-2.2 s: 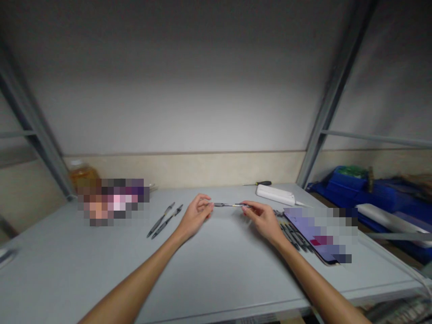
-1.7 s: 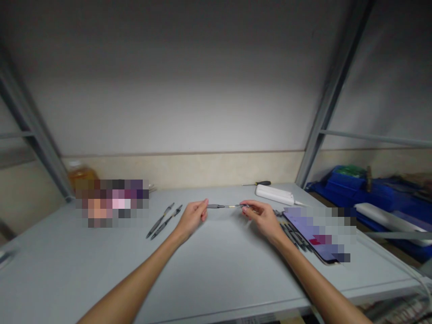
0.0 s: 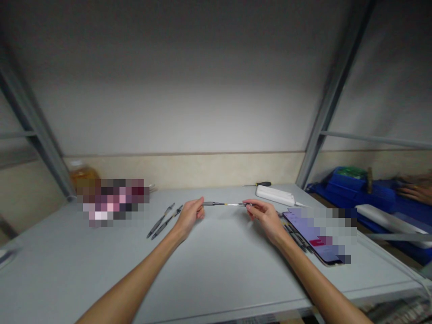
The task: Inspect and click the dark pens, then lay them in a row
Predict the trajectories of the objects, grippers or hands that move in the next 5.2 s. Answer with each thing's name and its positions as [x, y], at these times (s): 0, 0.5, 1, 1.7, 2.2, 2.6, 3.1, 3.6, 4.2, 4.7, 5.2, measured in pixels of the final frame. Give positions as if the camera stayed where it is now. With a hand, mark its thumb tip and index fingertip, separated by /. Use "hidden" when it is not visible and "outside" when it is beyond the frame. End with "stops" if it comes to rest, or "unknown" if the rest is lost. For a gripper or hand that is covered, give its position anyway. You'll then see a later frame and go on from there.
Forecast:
dark click pen: [225, 204] [229, 208] [227, 208] [227, 210] [228, 209] [228, 210] [229, 210] [232, 211] [254, 207] [247, 205] [247, 206]
left hand: [204, 197]/[199, 212] [212, 203]/[207, 219] [212, 206]/[210, 215] [211, 205]/[207, 216] [211, 205]/[207, 216] [210, 205]/[206, 218] [216, 209]/[216, 217] [214, 211]/[216, 216] [225, 224]/[225, 218] [215, 216]/[215, 219] [214, 218]/[214, 222]
right hand: [246, 206]/[242, 203] [242, 210]/[238, 205] [242, 206]/[239, 218] [240, 209]/[240, 220] [240, 209]/[244, 226] [240, 212]/[238, 214] [243, 209]/[242, 215] [243, 211]/[242, 218] [259, 187]/[254, 188] [251, 175]/[253, 187] [250, 178]/[254, 189]

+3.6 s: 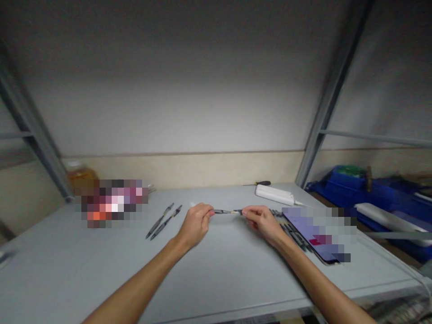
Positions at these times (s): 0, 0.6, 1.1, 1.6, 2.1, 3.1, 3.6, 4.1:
dark click pen: [231, 212] [252, 207] [244, 205] [245, 206] [247, 206] [253, 207] [267, 222] [267, 222]
dark click pen: [166, 222] [166, 222] [166, 222] [166, 222] [166, 222] [166, 223] [166, 224] [202, 220]
left hand: [213, 211]/[215, 216] [224, 224]/[224, 219] [214, 216]/[214, 220] [213, 218]/[213, 222] [214, 219]/[213, 223] [187, 207]/[185, 205] [178, 211]/[183, 208] [211, 217]/[214, 212]
right hand: [242, 211]/[241, 218] [258, 186]/[253, 188] [250, 174]/[252, 186] [249, 178]/[253, 189] [250, 179]/[254, 189] [253, 210]/[251, 209] [238, 220]/[236, 219] [233, 221]/[231, 216]

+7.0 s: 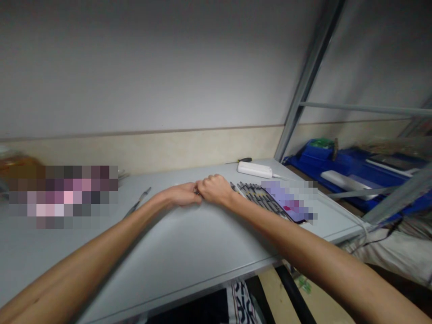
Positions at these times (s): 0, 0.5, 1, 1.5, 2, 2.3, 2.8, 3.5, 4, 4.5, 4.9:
dark click pen: [197, 190] [199, 192] [199, 191] [197, 192] [196, 187] [199, 189] [198, 183] [197, 181] [197, 181] [197, 182] [197, 185]
left hand: [199, 203]/[199, 198] [190, 191]/[190, 202] [188, 193]/[188, 201] [183, 188]/[180, 202] [185, 190]/[183, 187] [181, 186]/[177, 202] [175, 181]/[171, 196] [173, 180]/[163, 194] [173, 180]/[164, 194] [173, 180]/[164, 194] [177, 181]/[167, 196]
right hand: [200, 188]/[201, 188] [207, 188]/[207, 190] [201, 194]/[207, 192] [208, 191]/[208, 196] [211, 186]/[210, 189] [210, 188]/[210, 188] [214, 185]/[215, 177] [219, 180]/[220, 173] [218, 181]/[218, 174] [218, 182]/[218, 175] [213, 186]/[214, 179]

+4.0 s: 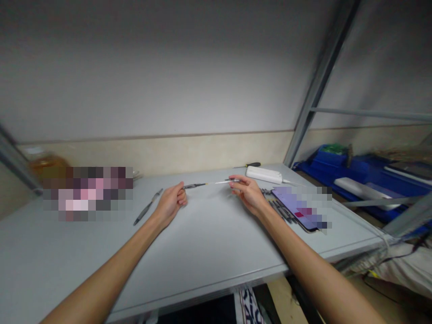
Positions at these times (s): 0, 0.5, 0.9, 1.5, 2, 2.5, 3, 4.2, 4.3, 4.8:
dark click pen: [209, 184] [209, 185] [209, 187] [210, 192] [212, 195] [212, 189] [211, 190] stops
left hand: [186, 182]/[177, 196] [186, 182]/[177, 196] [190, 183]/[181, 197] [194, 190]/[190, 203] [198, 198]/[196, 204] [194, 193]/[193, 198] [195, 192]/[192, 197] [193, 193]/[193, 199] [192, 192]/[194, 197] [197, 194]/[198, 200]
right hand: [229, 184]/[229, 178] [229, 185]/[229, 179] [225, 189]/[225, 182] [220, 194]/[219, 189] [221, 188]/[225, 204] [223, 186]/[223, 190] [222, 190]/[220, 189] [219, 196]/[221, 202] [219, 195]/[221, 202] [220, 192]/[221, 197]

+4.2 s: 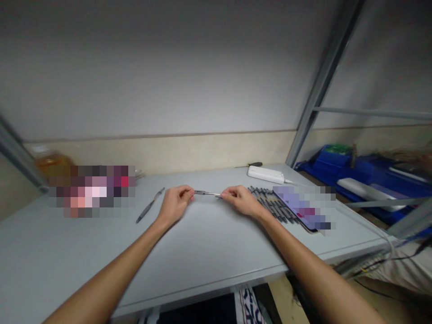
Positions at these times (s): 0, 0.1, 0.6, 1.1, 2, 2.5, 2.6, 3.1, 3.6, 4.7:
dark click pen: [210, 193] [210, 193] [212, 192] [212, 195] [216, 191] [234, 191] [234, 192] [235, 189] stops
left hand: [194, 191]/[195, 197] [194, 191]/[196, 196] [199, 193]/[200, 198] [196, 193]/[199, 195] [209, 200]/[209, 200] [200, 191]/[198, 200] [201, 192]/[197, 200] [200, 193]/[197, 201] [200, 195]/[196, 203] [181, 195]/[175, 190]
right hand: [221, 195]/[222, 201] [221, 194]/[222, 201] [222, 191]/[223, 196] [221, 194]/[223, 201] [230, 177]/[228, 181] [235, 158]/[234, 174] [234, 161]/[237, 174] [236, 159]/[240, 171] [235, 160]/[240, 170] [237, 192]/[236, 191]

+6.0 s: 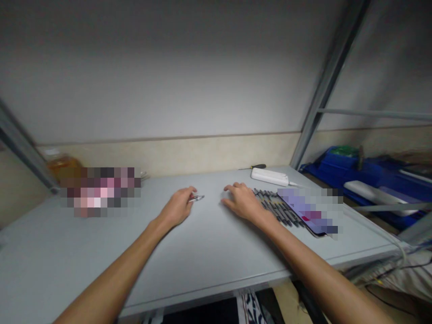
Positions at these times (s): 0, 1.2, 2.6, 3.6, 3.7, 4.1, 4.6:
dark click pen: [189, 201] [215, 202] [213, 196] [212, 191] [213, 190] [215, 187] [211, 189]
left hand: [191, 201]/[197, 194] [207, 204]/[211, 200] [204, 195]/[204, 200] [196, 185]/[193, 206] [196, 186]/[196, 203] [200, 190]/[198, 192] [192, 183]/[187, 198]
right hand: [223, 199]/[225, 191] [214, 205]/[217, 210] [218, 198]/[222, 199] [225, 191]/[225, 188] [226, 190]/[226, 187] [228, 188]/[227, 184] [228, 188]/[229, 183]

